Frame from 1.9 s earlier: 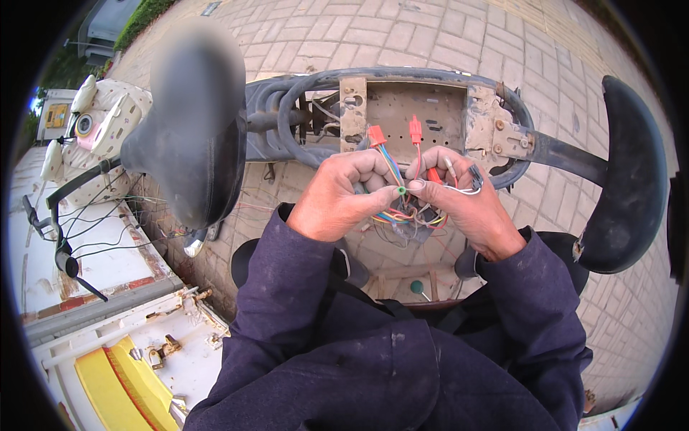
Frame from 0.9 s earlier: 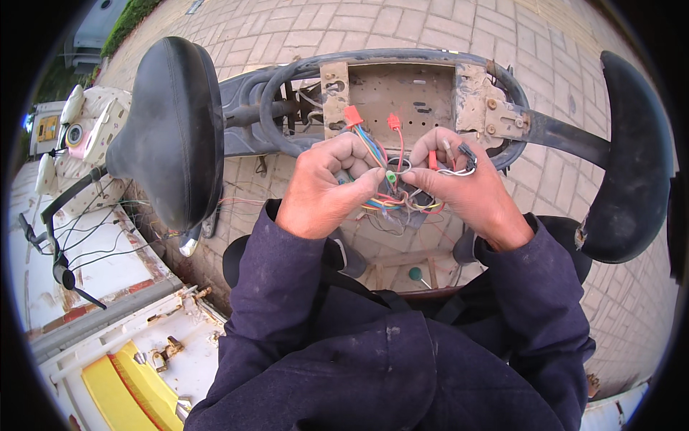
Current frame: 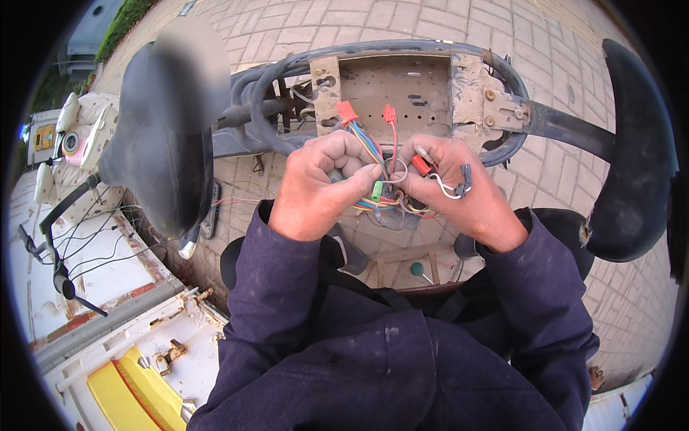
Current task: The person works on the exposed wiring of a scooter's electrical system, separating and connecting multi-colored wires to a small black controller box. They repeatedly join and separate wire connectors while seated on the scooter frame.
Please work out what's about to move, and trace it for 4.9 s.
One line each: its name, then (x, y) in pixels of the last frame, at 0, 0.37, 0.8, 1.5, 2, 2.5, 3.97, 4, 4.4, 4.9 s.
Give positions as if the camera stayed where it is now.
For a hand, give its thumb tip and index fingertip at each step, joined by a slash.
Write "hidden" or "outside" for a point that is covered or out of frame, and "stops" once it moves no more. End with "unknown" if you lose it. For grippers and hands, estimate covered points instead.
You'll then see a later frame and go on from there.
black controller box with multicolored wires: (394, 198) (391, 199) (393, 201) (395, 204) (391, 204) (390, 200) (355, 200) (354, 201) (347, 193) (345, 206)
left hand: (376, 171)/(373, 167) (375, 167)/(372, 167) (379, 165)/(375, 167) (385, 171)/(378, 169) (383, 171)/(374, 166) (362, 145)/(355, 131) (341, 226)/(341, 170) (329, 228)/(341, 169) (330, 215)/(344, 175) (344, 228)/(343, 174)
right hand: (401, 178)/(404, 175) (399, 191)/(410, 181) (403, 190)/(411, 179) (404, 191)/(411, 177) (405, 186)/(409, 172) (389, 168)/(405, 181) (366, 246)/(343, 243) (367, 245)/(343, 242) (359, 247)/(332, 246) (403, 218)/(390, 205)

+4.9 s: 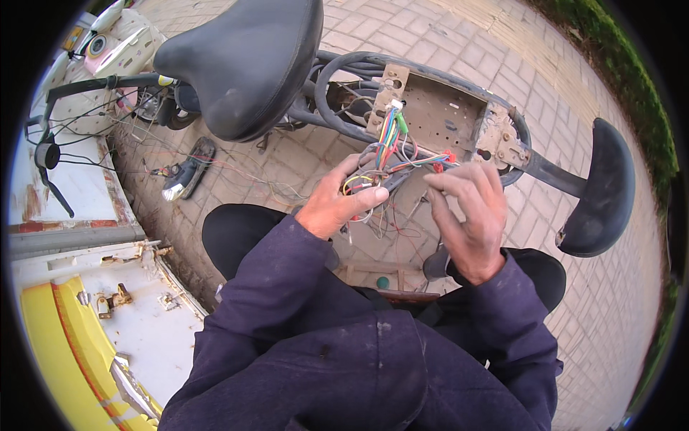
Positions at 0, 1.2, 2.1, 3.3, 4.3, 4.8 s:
left hand: (386, 191)/(382, 157) (398, 188)/(395, 159) (395, 190)/(394, 166) (399, 192)/(401, 168) (385, 170)/(398, 159) (356, 157)/(386, 162)
right hand: (433, 197)/(435, 179) (423, 171)/(430, 164) (423, 178)/(424, 165) (430, 183)/(427, 168) (443, 162)/(444, 151) (431, 166)/(434, 145)

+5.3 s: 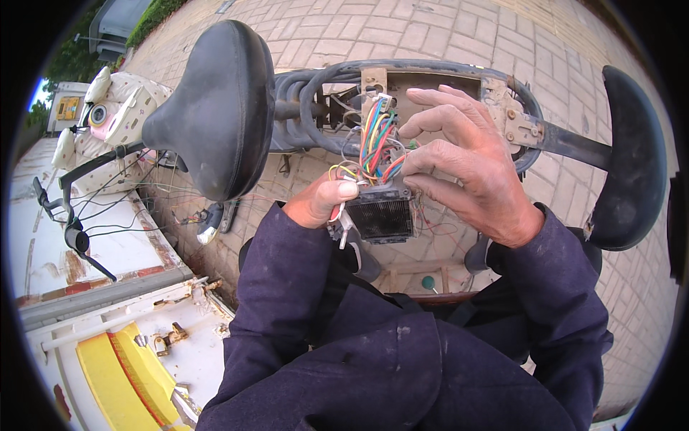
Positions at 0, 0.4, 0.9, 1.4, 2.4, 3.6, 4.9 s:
black controller box with multicolored wires: (379, 203) (377, 198) (382, 199) (385, 197) (384, 197) (398, 198) (431, 183)
left hand: (349, 188)/(394, 171) (347, 183)/(391, 164) (370, 196)/(397, 168) (378, 201)/(395, 170) (374, 193)/(390, 169) (385, 201)/(392, 170) (423, 157)/(419, 147)
right hand: (418, 182)/(417, 171) (426, 179)/(417, 176) (416, 186)/(412, 172) (422, 176)/(427, 175) (444, 154)/(453, 139) (435, 172)/(436, 164) (436, 134)/(430, 133)

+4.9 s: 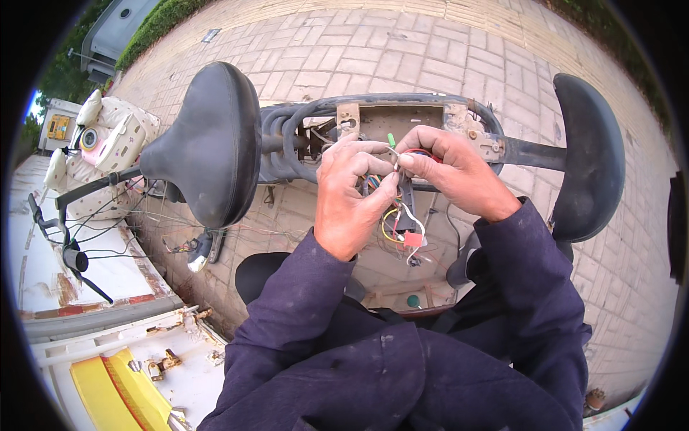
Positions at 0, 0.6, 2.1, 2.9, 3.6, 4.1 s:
right hand: (402, 161)/(398, 160) (404, 157)/(402, 154) (404, 163)/(415, 161) (413, 166)/(416, 163) (416, 178)/(422, 166) (412, 171)/(417, 159)

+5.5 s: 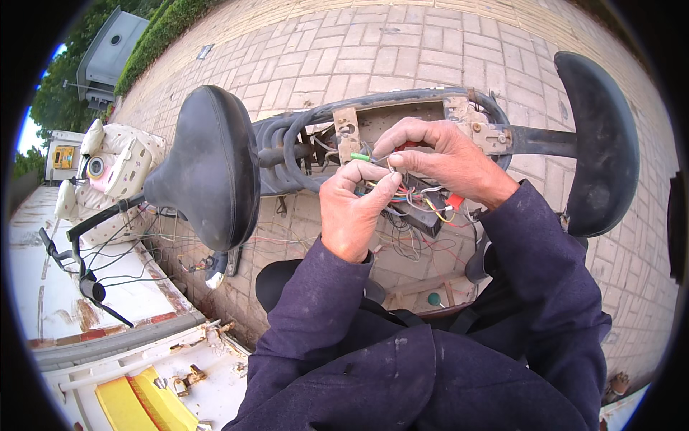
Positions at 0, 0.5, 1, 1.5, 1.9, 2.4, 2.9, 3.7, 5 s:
left hand: (395, 179)/(392, 180) (394, 180)/(391, 180) (395, 180)/(390, 179) (391, 181)/(385, 177) (387, 177)/(383, 172) (381, 173)/(376, 170) (390, 180)/(383, 176) (384, 176)/(377, 174) (380, 179)/(372, 175)
right hand: (393, 163)/(383, 159) (390, 158)/(390, 153) (396, 149)/(387, 148) (399, 166)/(393, 162) (407, 155)/(408, 158) (408, 146)/(405, 151) (404, 155)/(393, 157) (410, 160)/(400, 156) (407, 168)/(398, 164)

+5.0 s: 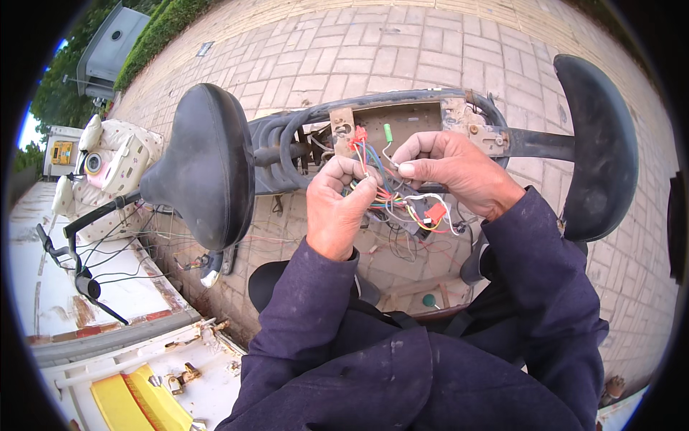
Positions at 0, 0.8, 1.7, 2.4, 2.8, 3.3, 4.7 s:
right hand: (403, 169)/(394, 165) (397, 172)/(391, 168) (401, 161)/(394, 159) (409, 135)/(402, 135) (406, 125)/(397, 122) (413, 116)/(412, 123) (399, 176)/(393, 171)

